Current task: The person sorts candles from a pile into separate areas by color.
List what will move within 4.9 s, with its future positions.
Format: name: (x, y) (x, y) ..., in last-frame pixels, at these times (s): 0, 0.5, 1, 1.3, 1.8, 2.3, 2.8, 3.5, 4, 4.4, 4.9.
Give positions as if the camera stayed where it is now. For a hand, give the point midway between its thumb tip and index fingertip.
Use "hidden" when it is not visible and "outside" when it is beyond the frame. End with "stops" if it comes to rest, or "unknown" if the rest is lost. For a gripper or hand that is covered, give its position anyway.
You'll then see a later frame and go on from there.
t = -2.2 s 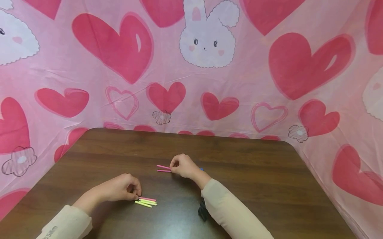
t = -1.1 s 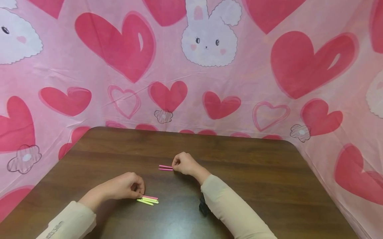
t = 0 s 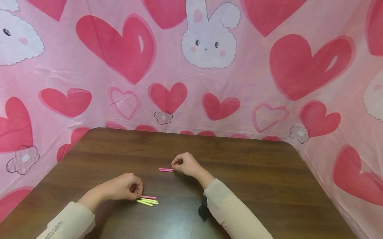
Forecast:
pink candle: (148, 197) (143, 195) (139, 190) (138, 184) (140, 179) (149, 171) (159, 165) (165, 165) (166, 166) stops
left hand: (136, 199) (131, 197) (126, 193) (126, 188) (128, 182) (138, 174) (148, 168) (155, 168) stops
right hand: (171, 169) (171, 173) (168, 182) (165, 190) (160, 198) (157, 201) (155, 205) stops

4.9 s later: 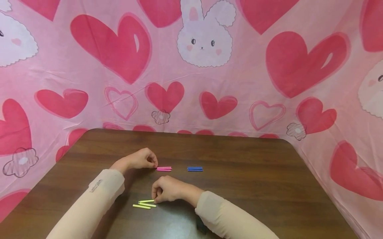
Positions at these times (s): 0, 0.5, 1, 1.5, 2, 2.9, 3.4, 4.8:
yellow candle: (147, 201) (146, 202) (147, 202) (148, 199) (152, 195) (162, 185) (168, 177) (177, 163)
left hand: (155, 168) (146, 168) (135, 174) (130, 186) (132, 197) (137, 208) (139, 211) (138, 213)
right hand: (154, 204) (154, 203) (155, 201) (156, 199) (159, 195) (169, 186) (175, 179) (183, 165)

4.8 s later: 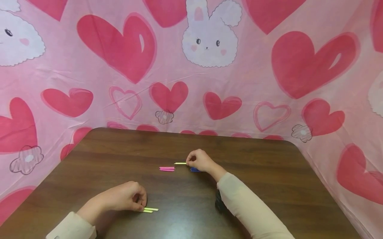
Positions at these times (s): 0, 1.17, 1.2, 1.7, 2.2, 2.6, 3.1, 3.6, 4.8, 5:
yellow candle: (150, 209) (151, 208) (151, 209) (150, 208) (147, 204) (143, 200) (142, 196) (144, 193) (150, 182) (152, 180)
left hand: (141, 212) (138, 211) (138, 211) (138, 210) (134, 207) (130, 203) (129, 200) (131, 197) (139, 185) (141, 184)
right hand: (186, 166) (187, 166) (187, 166) (190, 164) (191, 170) (190, 174) (185, 180) (176, 188) (157, 210) (155, 212)

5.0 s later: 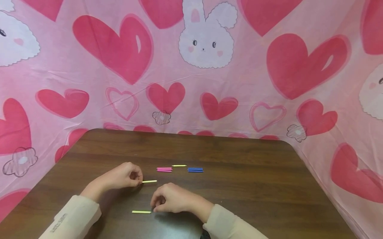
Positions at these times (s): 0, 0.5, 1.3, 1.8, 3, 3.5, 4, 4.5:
yellow candle: (150, 181) (155, 176) (163, 165) (168, 163) (177, 164) stops
left hand: (138, 185) (146, 180) (153, 168) (159, 166) (168, 165) (170, 165) (171, 165) (167, 165)
right hand: (152, 213) (149, 215) (147, 218) (146, 218) (149, 215) (150, 215) (151, 213) (152, 212)

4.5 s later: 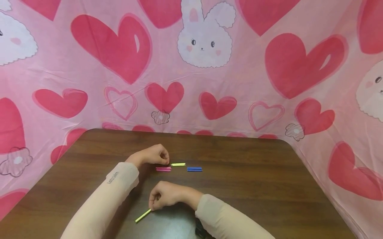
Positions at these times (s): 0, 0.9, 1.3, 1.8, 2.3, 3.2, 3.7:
yellow candle: (143, 216) (157, 201) (165, 186) (175, 171) (179, 162) stops
left hand: (166, 165) (159, 168) (154, 168) (141, 177) (132, 173) (118, 159) (119, 154)
right hand: (151, 211) (165, 198) (172, 185) (181, 172) (185, 164) stops

